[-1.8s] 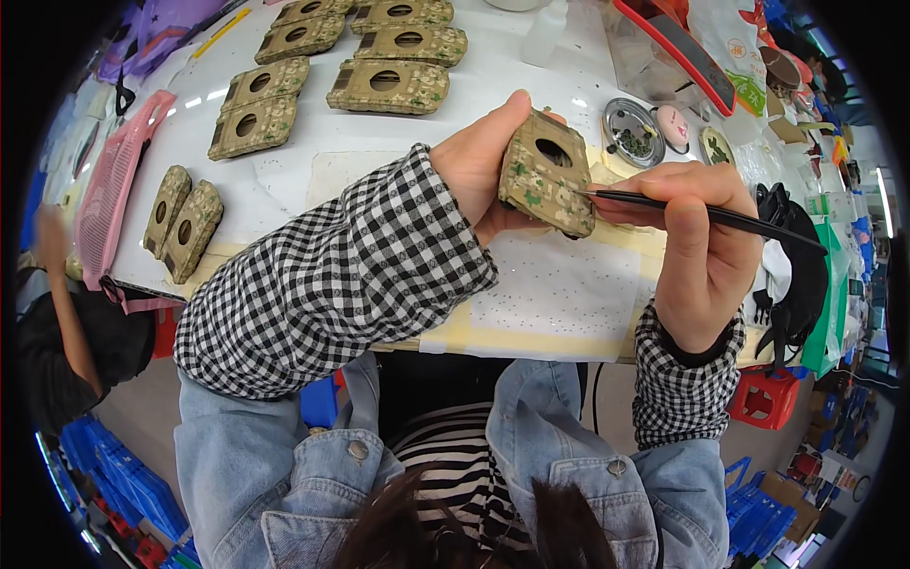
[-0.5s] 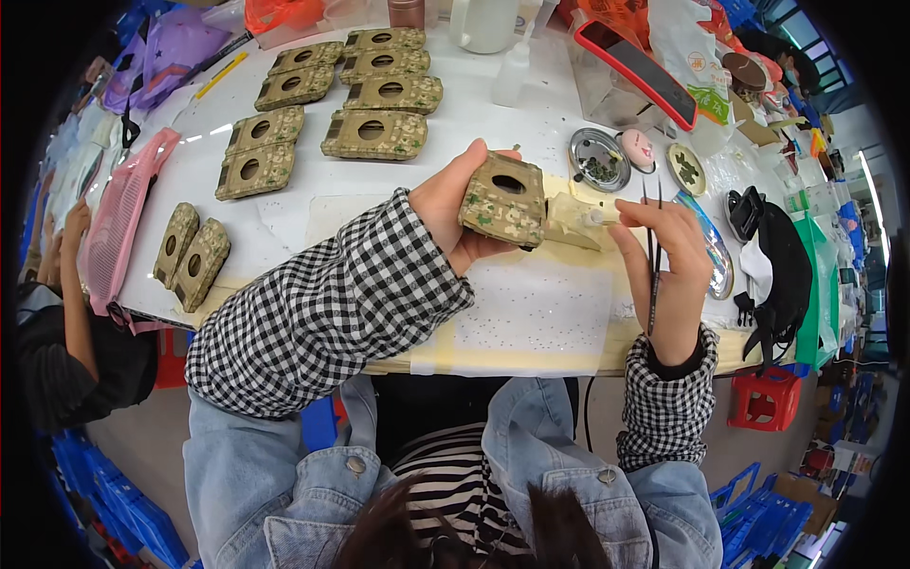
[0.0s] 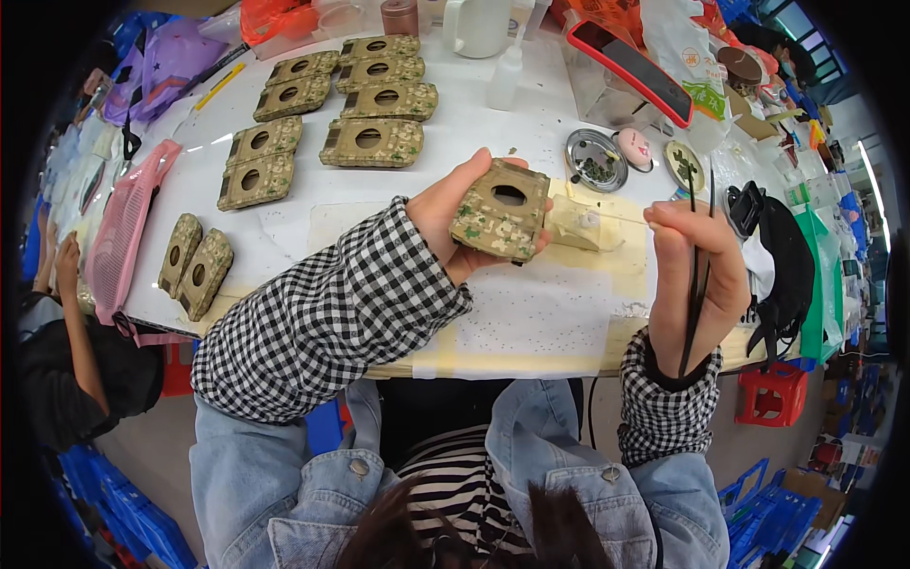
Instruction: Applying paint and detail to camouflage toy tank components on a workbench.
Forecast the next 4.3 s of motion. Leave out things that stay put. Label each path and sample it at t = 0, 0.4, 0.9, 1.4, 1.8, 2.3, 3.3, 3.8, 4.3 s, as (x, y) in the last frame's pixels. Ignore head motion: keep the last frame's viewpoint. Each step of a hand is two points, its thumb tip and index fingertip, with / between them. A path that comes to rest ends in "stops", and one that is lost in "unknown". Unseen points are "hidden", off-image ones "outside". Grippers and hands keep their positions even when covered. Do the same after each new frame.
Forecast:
camouflage toy tank hull: (500, 211) (505, 221) (507, 220) (502, 222) (477, 187) (471, 159) (499, 154) (502, 158) (506, 158)
black tweezers: (698, 270) (644, 244) (640, 246) (687, 249) (637, 252) (568, 474) (583, 309) (572, 293) (569, 292)
thin glue applicator stick: (628, 220) (570, 227) (568, 222) (635, 211) (606, 214) stops
left hand: (480, 148)/(529, 167) (490, 151)/(540, 176) (489, 150)/(537, 177) (481, 152)/(531, 170) (454, 132)/(504, 144) (442, 114)/(489, 126) (465, 104)/(497, 123) stops
right hand: (643, 226)/(654, 210) (598, 216)/(595, 208) (590, 216)/(589, 207) (657, 211)/(664, 208) (611, 218)/(623, 196) outside (545, 324)/(536, 294) (531, 303)/(529, 292) (528, 301)/(525, 292)

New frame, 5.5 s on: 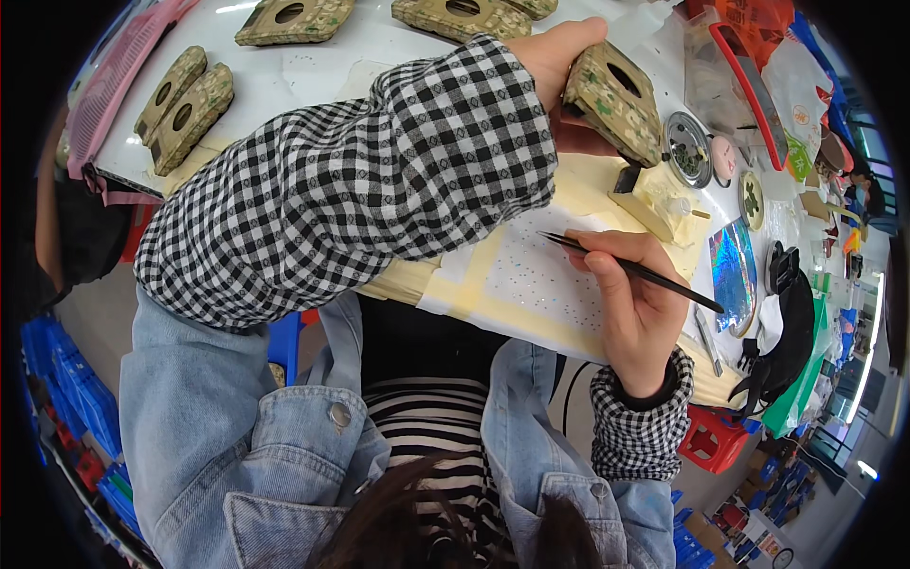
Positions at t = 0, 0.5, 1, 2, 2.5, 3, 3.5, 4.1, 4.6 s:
left hand: (607, 27)/(622, 70) (610, 28)/(622, 70) (611, 27)/(623, 71) (613, 31)/(625, 75) (614, 30)/(624, 75) (600, 28)/(634, 83) (594, 26)/(632, 81) (615, 31)/(622, 71) (616, 30)/(620, 68)

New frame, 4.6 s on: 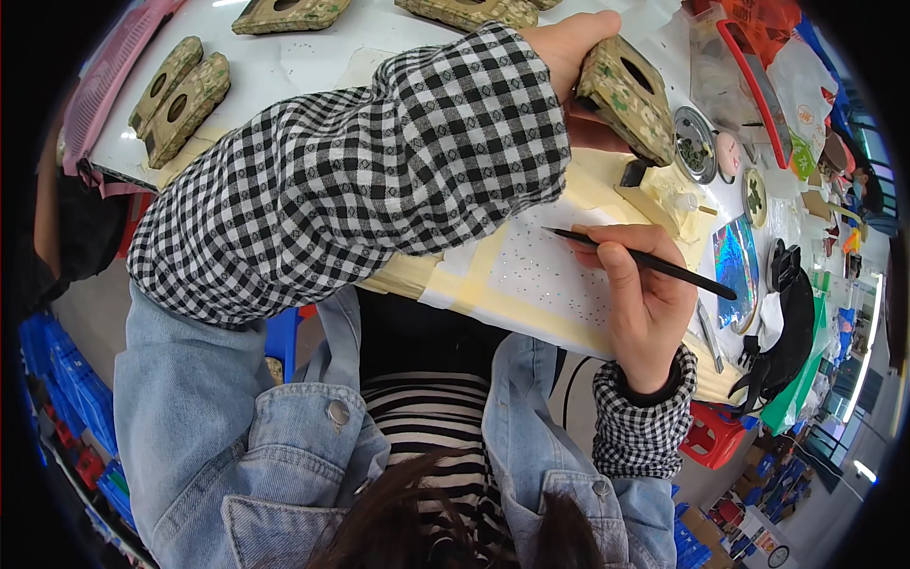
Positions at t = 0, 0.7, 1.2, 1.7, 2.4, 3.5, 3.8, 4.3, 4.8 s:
camouflage toy tank hull: (627, 100) (625, 96) (626, 96) (626, 98) (614, 98) (603, 132) stops
black tweezers: (643, 257) (640, 254) (649, 254) (641, 255) (687, 272) (799, 233) stops
left hand: (621, 20)/(624, 59) (622, 17)/(631, 62) (608, 15)/(644, 78) (605, 16)/(640, 75) (615, 16)/(634, 67) (621, 63)/(646, 122) (622, 63)/(647, 122) unknown
right hand: (598, 247)/(594, 234) (598, 247)/(594, 234) (612, 241)/(604, 230) (601, 245)/(596, 233) (657, 254)/(651, 238) (760, 212)/(734, 178) (753, 205)/(727, 174) (745, 205)/(727, 178) (733, 199)/(722, 170)

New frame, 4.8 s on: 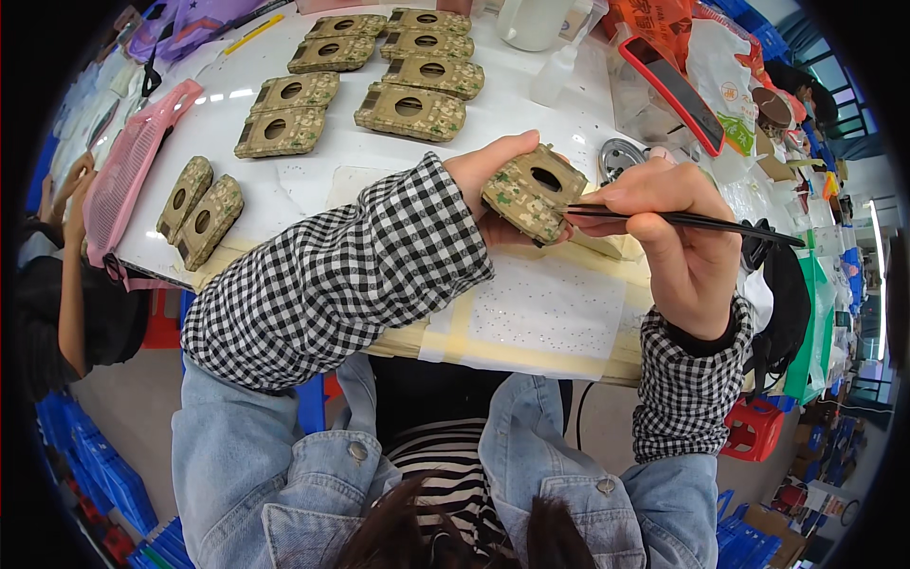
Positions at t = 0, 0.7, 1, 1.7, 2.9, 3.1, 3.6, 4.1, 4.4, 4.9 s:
black tweezers: (682, 219) (683, 217) (683, 222) (666, 263) stops
right hand: (616, 218)/(606, 199) (635, 213)/(617, 197) (621, 218)/(611, 199) (595, 257)/(610, 214) (586, 256)/(606, 218) stops

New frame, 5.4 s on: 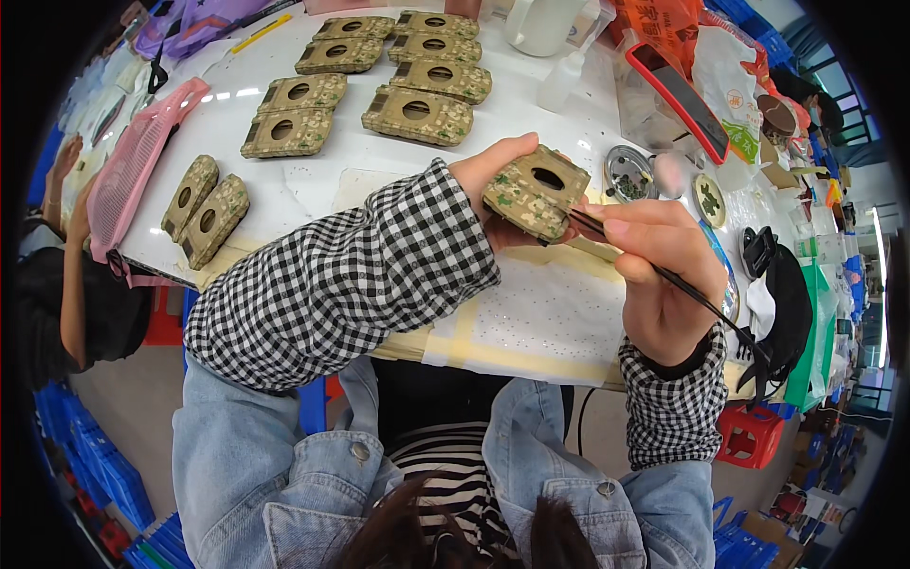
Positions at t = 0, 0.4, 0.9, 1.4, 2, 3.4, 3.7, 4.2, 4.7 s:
camouflage toy tank hull: (536, 192) (538, 196) (542, 130) (237, 301) (209, 274) (265, 409) (256, 415) (242, 410) (242, 410)
black tweezers: (668, 275) (682, 275) (774, 239) (798, 257) (800, 448) hidden hidden hidden (779, 440)
pair of camouflage toy tank hulls: (203, 211) (203, 211) (203, 211) (203, 211) (178, 231) (249, 378) (239, 382) (239, 380) (234, 389)
left hand: (531, 133)/(570, 164) (532, 135)/(573, 163) (502, 74)/(515, 78) (277, 267)/(228, 225) (229, 234)/(201, 212) (270, 390)/(255, 391) (254, 397)/(250, 397) (236, 373)/(232, 374) (232, 351)/(228, 355)
right hand: (591, 265)/(612, 228) (617, 270)/(634, 226) (778, 223)/(753, 184) (813, 254)/(785, 209) (818, 439)/(813, 404) (807, 427)/(796, 404) (804, 420)/(790, 399) (799, 408)/(785, 388) (800, 409)/(778, 390)

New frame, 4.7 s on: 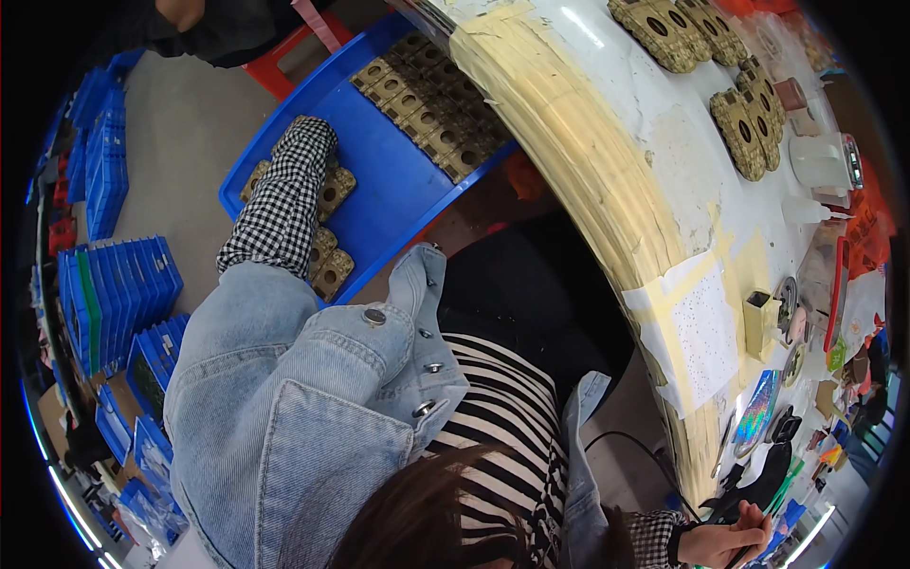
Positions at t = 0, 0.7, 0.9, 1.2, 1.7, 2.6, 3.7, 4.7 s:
black tweezers: (742, 552) (737, 554) (733, 555) (729, 554) (715, 558) hidden (722, 527) (715, 505)
tiny olive plastic part: hidden hidden hidden hidden (638, 229) (727, 286) (730, 294) hidden
left hand: (331, 131)/(322, 131) (380, 124)/(397, 120) (430, 143)/(458, 141) (465, 165)/(501, 168) (602, 208)/(633, 210) (704, 257)/(710, 272) (723, 249)/(714, 270) (758, 243)/(746, 229)
right hand: (770, 538)/(763, 517) (768, 536)/(762, 517) (764, 539)/(760, 519) (757, 537)/(754, 521) (745, 538)/(750, 517) unknown

